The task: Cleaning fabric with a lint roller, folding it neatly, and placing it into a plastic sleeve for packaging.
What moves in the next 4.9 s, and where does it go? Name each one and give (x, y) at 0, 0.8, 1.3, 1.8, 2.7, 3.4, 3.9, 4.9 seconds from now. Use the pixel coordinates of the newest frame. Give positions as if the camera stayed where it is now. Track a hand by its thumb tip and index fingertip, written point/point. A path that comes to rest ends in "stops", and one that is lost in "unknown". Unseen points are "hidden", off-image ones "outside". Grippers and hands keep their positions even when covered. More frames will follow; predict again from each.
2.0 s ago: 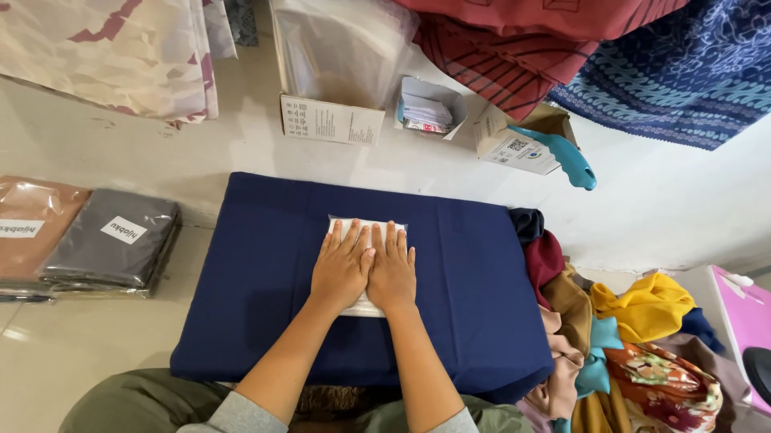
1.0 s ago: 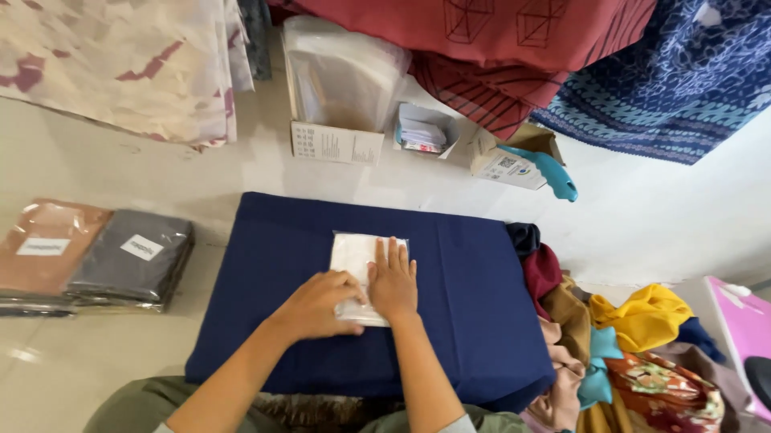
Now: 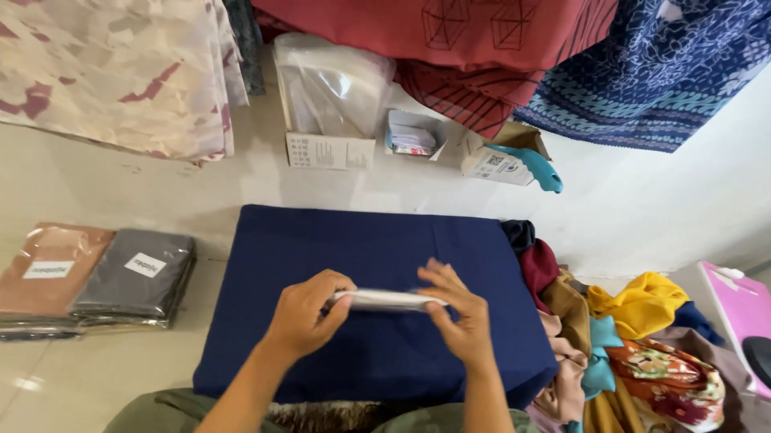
white folded hijab in clear plastic sleeve: (385, 300) (375, 302) (371, 303) (371, 303) (371, 303) (362, 312) (147, 237) (143, 260)
left hand: (351, 297)/(351, 295) (350, 277)/(336, 242) (372, 288)/(366, 260) (372, 287)/(366, 260) (371, 287)/(365, 263) (345, 281)/(346, 266) (115, 257)/(119, 253) (120, 276)/(92, 304)
right hand: (425, 301)/(417, 295) (408, 274)/(415, 252) (374, 285)/(383, 260) (376, 284)/(383, 261) (375, 285)/(383, 264) (449, 266)/(439, 255) (445, 265)/(436, 259) (429, 267)/(415, 266)

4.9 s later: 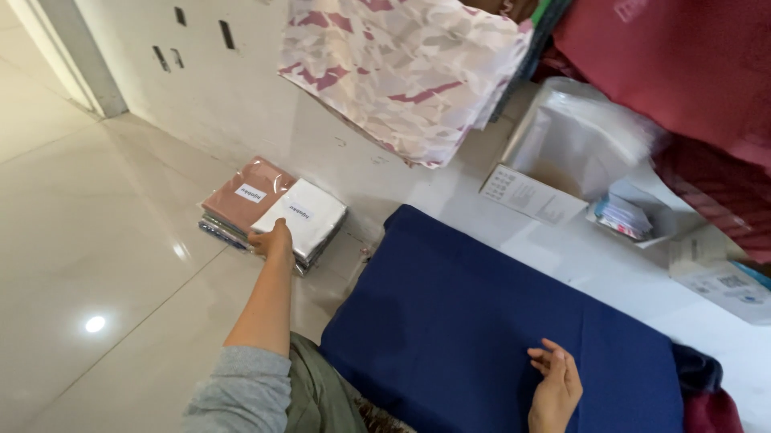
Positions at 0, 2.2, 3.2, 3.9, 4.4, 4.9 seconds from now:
white folded hijab in clear plastic sleeve: (301, 216) (242, 182) stops
tan brown fabric: outside outside outside outside (747, 429) (689, 429)
left hand: (281, 222)/(252, 234) (330, 231)/(326, 207) (514, 354)/(520, 330) outside outside (522, 300)/(553, 291)
right hand: (562, 353)/(543, 343) (542, 348)/(525, 341) outside outside outside outside

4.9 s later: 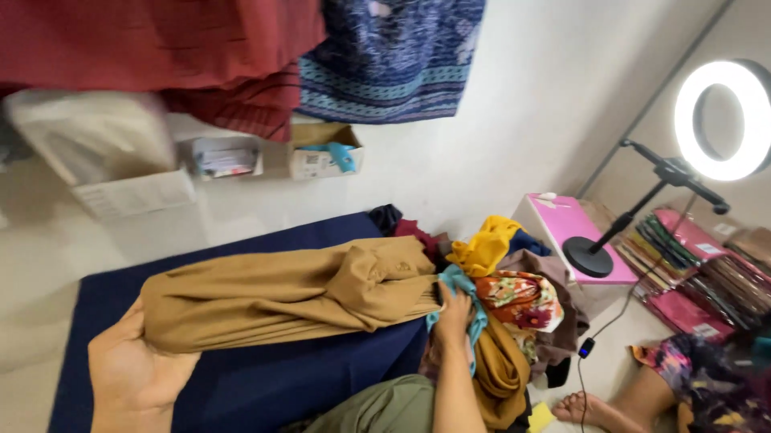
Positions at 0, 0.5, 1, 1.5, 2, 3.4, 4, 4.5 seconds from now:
tan brown fabric: (307, 295) (217, 358) (198, 376) outside outside outside (290, 408) (200, 367)
left hand: (150, 309)/(170, 281) outside outside outside outside (186, 418)/(187, 397) (228, 342)/(233, 328) (36, 323)/outside
right hand: (439, 299)/(438, 280) (437, 307)/(436, 288) (349, 321)/(342, 307) (243, 404)/(256, 411) (244, 406)/(271, 390) (410, 372)/(418, 382) (378, 307)/(377, 309) (391, 235)/(383, 224)

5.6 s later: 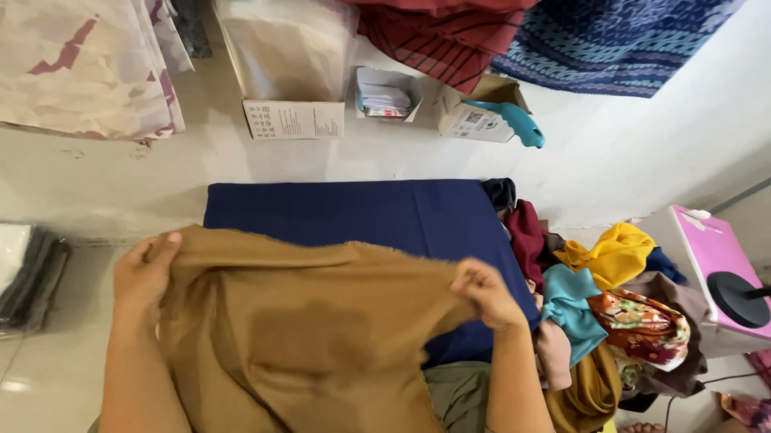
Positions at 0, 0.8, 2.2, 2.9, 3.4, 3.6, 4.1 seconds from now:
tan brown fabric: (307, 331) (314, 325) (335, 260) (339, 283) (346, 312) (344, 323) (353, 322)
left hand: (175, 241)/(173, 245) (198, 252)/(187, 255) (211, 192)/(203, 198) (172, 267)/(165, 266) (225, 342)/(196, 368) (214, 349)/(202, 358) (199, 355)/(178, 378)
right hand: (461, 290)/(458, 282) (466, 286)/(473, 290) (466, 182)/(464, 178) (503, 256)/(505, 253) (477, 310)/(493, 301) (482, 314)/(494, 300) (512, 313)/(512, 304)

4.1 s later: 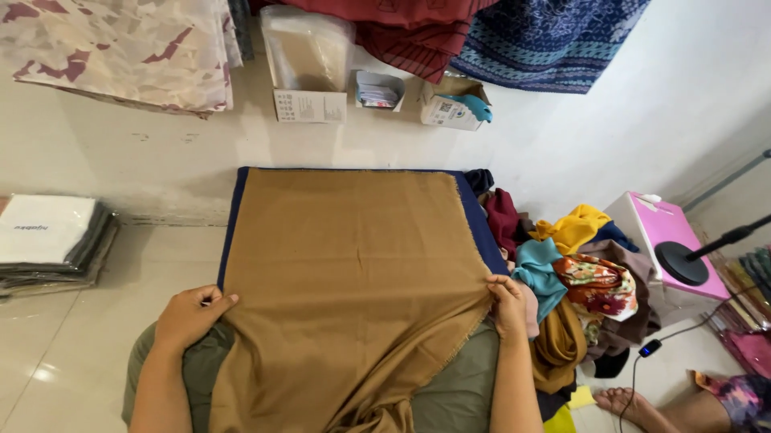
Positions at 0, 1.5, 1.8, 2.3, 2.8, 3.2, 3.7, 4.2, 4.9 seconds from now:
tan brown fabric: (355, 295) (353, 261) stops
left hand: (231, 300)/(214, 317) (274, 250)/(270, 233) (278, 222)/(270, 202) (282, 228)/(272, 205) (274, 223)/(269, 203) (277, 221)/(271, 202) (268, 194)/(259, 181) (277, 202)/(272, 187) (279, 228)/(273, 208)
right hand: (492, 284)/(492, 276) (430, 237)/(443, 221) (313, 277)/(301, 250) (382, 208)/(378, 192) (355, 209)/(352, 192) (379, 202)/(376, 183) (429, 186)/(436, 174) (296, 257)/(293, 230) (384, 262)/(390, 238)

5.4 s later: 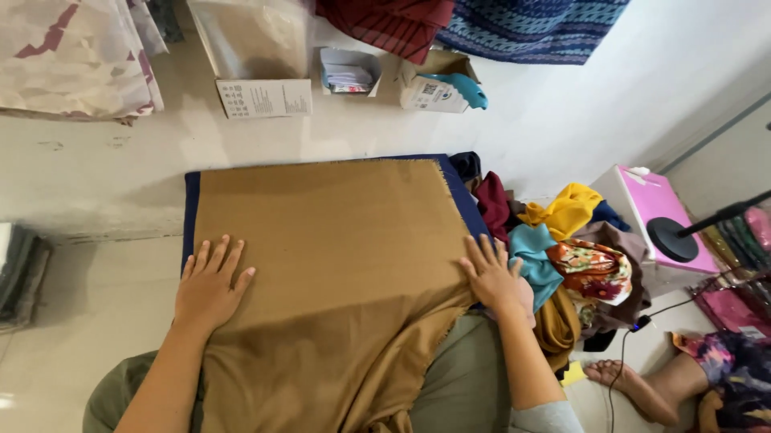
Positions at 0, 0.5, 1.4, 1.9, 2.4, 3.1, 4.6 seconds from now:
blue lint roller: (466, 88) (466, 88) (466, 88) (466, 88) (470, 93) (216, 227) (359, 320)
left hand: (252, 270)/(239, 245) (248, 272)/(235, 243) (233, 264)/(218, 236) (213, 261)/(201, 237) (179, 261)/(176, 248) (154, 264)/(159, 251) (244, 273)/(222, 246)
right hand: (458, 261)/(464, 238) (365, 256)/(360, 231) (412, 207)/(420, 186) (490, 87)/(495, 79) (467, 149)/(486, 115) (231, 249)/(225, 230) (384, 352)/(377, 324)

